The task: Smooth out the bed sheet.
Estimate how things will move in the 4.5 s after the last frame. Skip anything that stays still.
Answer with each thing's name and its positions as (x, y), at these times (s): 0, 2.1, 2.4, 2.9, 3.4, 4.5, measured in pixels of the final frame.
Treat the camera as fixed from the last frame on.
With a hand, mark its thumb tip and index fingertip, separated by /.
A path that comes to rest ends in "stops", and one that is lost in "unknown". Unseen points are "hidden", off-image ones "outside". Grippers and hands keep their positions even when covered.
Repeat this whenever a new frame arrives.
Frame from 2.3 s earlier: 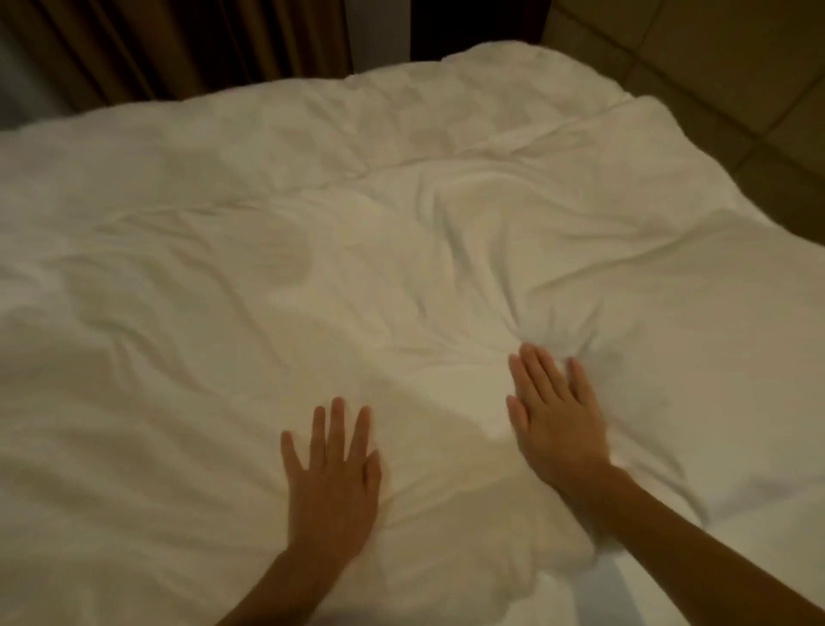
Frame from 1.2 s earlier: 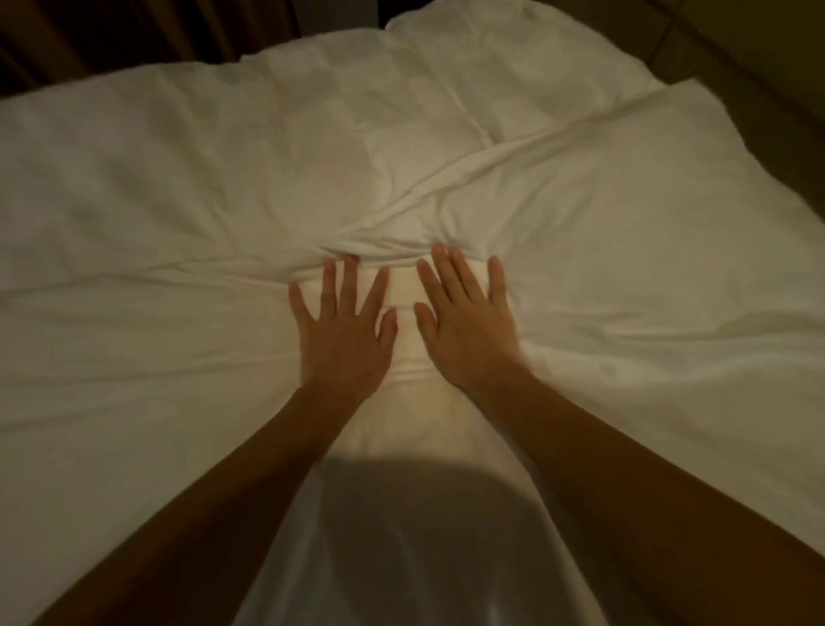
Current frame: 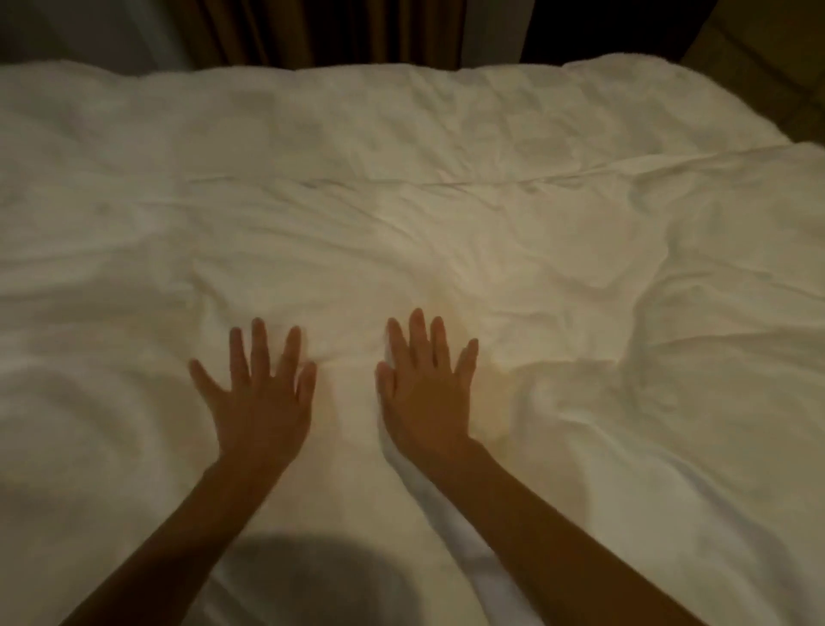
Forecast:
white duvet sheet: (400, 297) outside outside outside outside outside
left hand: (305, 371)/(288, 338) outside outside outside outside outside
right hand: (386, 363)/(394, 327) outside outside outside outside outside

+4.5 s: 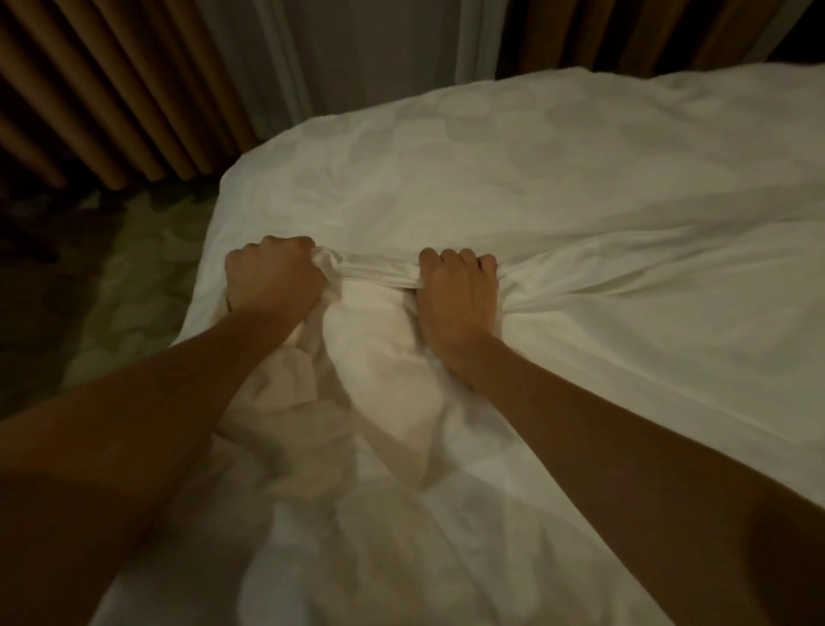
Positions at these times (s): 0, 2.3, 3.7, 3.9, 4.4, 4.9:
white duvet sheet: (554, 297) (414, 404) (546, 345) (598, 346) (624, 327) (599, 318)
right hand: (437, 284)/(426, 274) (269, 436)/(302, 390) (472, 355)/(513, 338) (468, 362)/(509, 349) (462, 367)/(499, 357) (419, 384)/(428, 380)

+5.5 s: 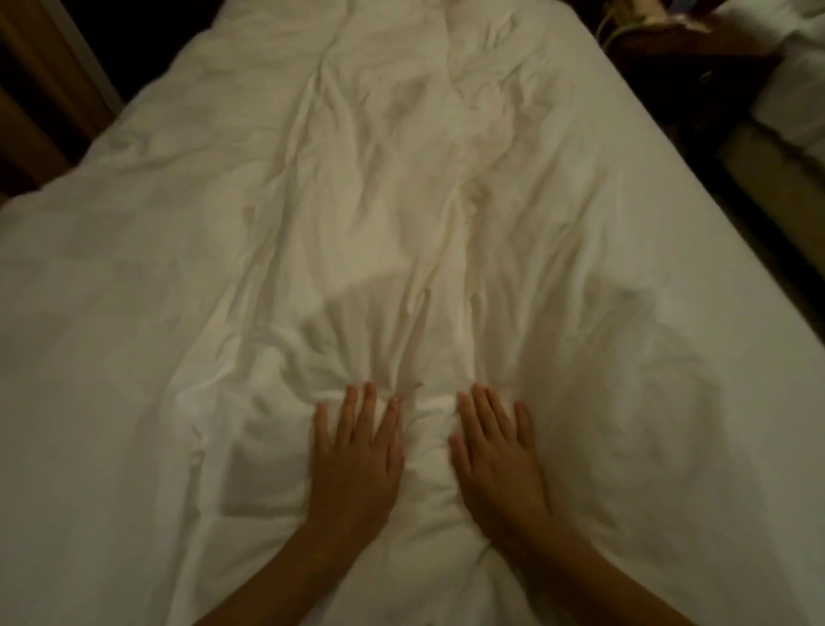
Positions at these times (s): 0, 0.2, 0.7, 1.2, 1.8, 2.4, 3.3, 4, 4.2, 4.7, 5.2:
white duvet sheet: (361, 284) (368, 255) (385, 159) (394, 143) (398, 151) (392, 197) (362, 392) (367, 501) (361, 549) (366, 581) outside
left hand: (392, 440)/(389, 407) (403, 346)/(399, 315) (424, 182)/(413, 159) (434, 138)/(420, 125) (430, 205)/(418, 182) (447, 305)/(432, 280) (415, 556)/(401, 499) outside outside outside outside
right hand: (458, 437)/(467, 402) (465, 361)/(467, 332) (451, 179)/(454, 156) (450, 144)/(459, 124) (454, 206)/(464, 185) (462, 291)/(465, 262) (493, 569)/(497, 486) outside outside outside outside

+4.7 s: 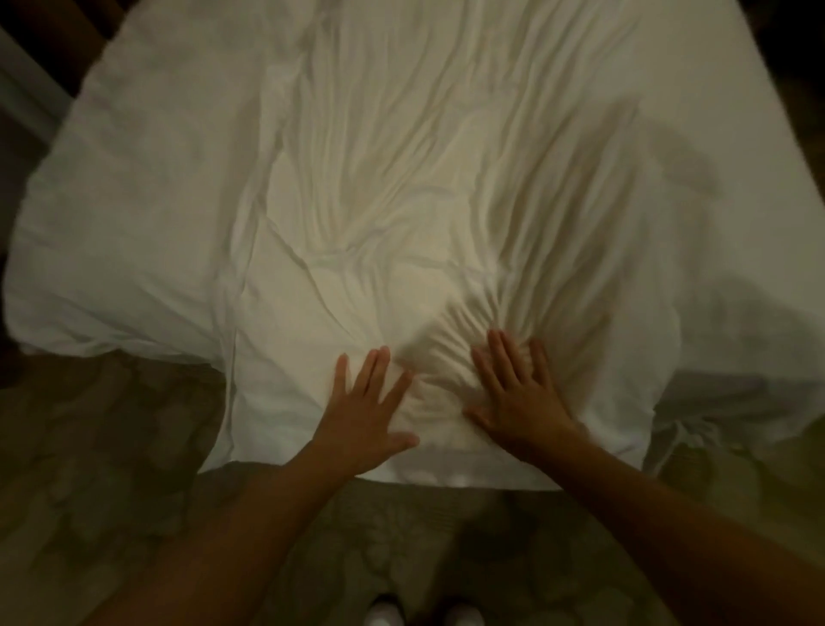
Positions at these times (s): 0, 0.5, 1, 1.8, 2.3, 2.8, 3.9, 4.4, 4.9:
white duvet sheet: (361, 168) (372, 173) (416, 117) (463, 72) (477, 139) (460, 166) (427, 196) (420, 204) (399, 243)
left hand: (413, 435)/(395, 384) (400, 399)/(404, 365) (527, 263)/(524, 224) (600, 200)/(588, 182) (639, 250)/(611, 224) (615, 367)/(598, 323) (600, 471)/(573, 412) (557, 431)/(548, 437) (515, 454)/(519, 455)
right hand: (469, 403)/(485, 349) (489, 435)/(482, 393) (539, 273)/(553, 229) (601, 204)/(668, 198) (612, 242)/(602, 266) (620, 333)/(621, 325) (588, 414)/(586, 424) (608, 434)/(617, 430) (570, 443)/(573, 439)

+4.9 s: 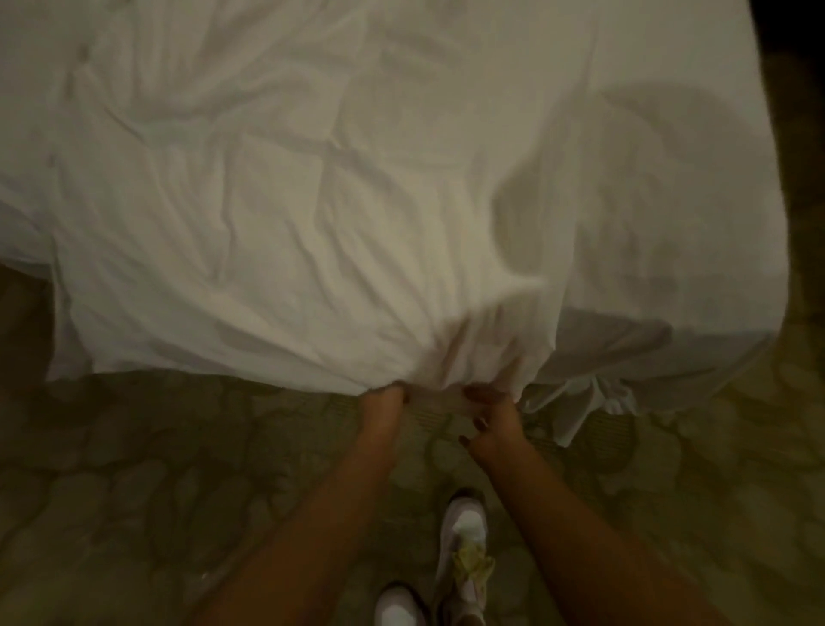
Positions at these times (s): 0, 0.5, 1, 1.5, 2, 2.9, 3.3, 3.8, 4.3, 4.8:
white duvet sheet: (284, 142) (280, 173) (256, 98) (223, 112) (218, 127) outside outside outside outside outside
left hand: (408, 401)/(414, 403) (374, 400)/(384, 389) (135, 329)/(125, 338) (158, 302)/(154, 302) (152, 289)/(151, 285) (48, 75)/(67, 109) (169, 56)/(161, 31) (307, 147)/(307, 150) (380, 123)/(356, 91) (462, 118)/(422, 78)
right hand: (464, 391)/(468, 388) (449, 382)/(450, 385) (261, 332)/(253, 343) (148, 301)/(135, 310) (137, 289)/(155, 301) (157, 97)/(185, 75) (195, 60)/(208, 51) (318, 131)/(328, 133) (381, 102)/(367, 70) (461, 78)/(434, 41)

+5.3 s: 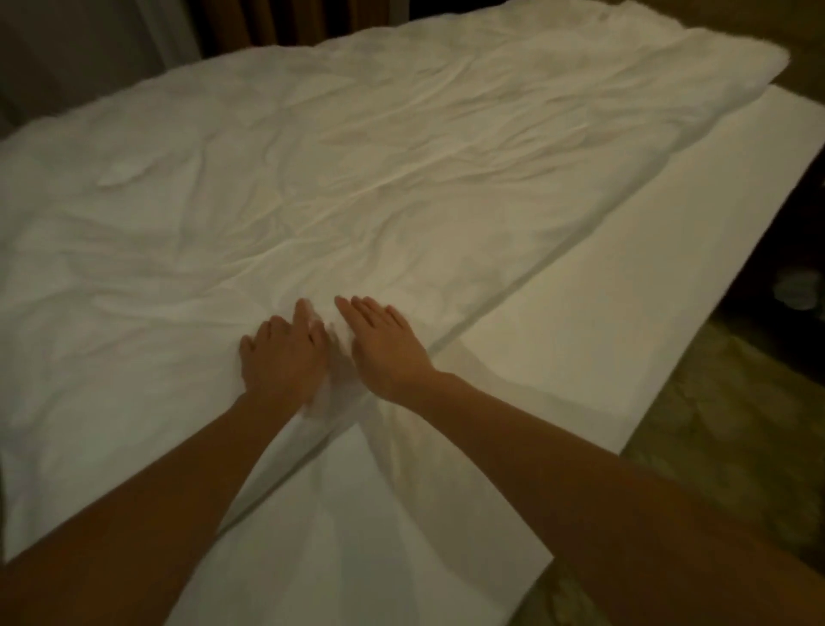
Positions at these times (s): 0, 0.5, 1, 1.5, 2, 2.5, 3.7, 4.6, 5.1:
white duvet sheet: (335, 207) (398, 139) (465, 143) (496, 134) (507, 108) (555, 93) (571, 69) (536, 73) (574, 58)
left hand: (314, 320)/(299, 304) (412, 204)/(393, 185) (496, 196)/(472, 187) (527, 179)/(504, 169) (562, 143)/(546, 132) (587, 129)/(569, 126) (567, 89)/(553, 80) (548, 67)/(535, 56) (589, 43)/(577, 36)
right hand: (353, 330)/(339, 290) (433, 218)/(425, 194) (506, 193)/(500, 175) (543, 167)/(534, 149) (567, 143)/(556, 135) (598, 131)/(585, 121) (593, 92)/(580, 83) (545, 73)/(535, 62) (588, 46)/(579, 37)

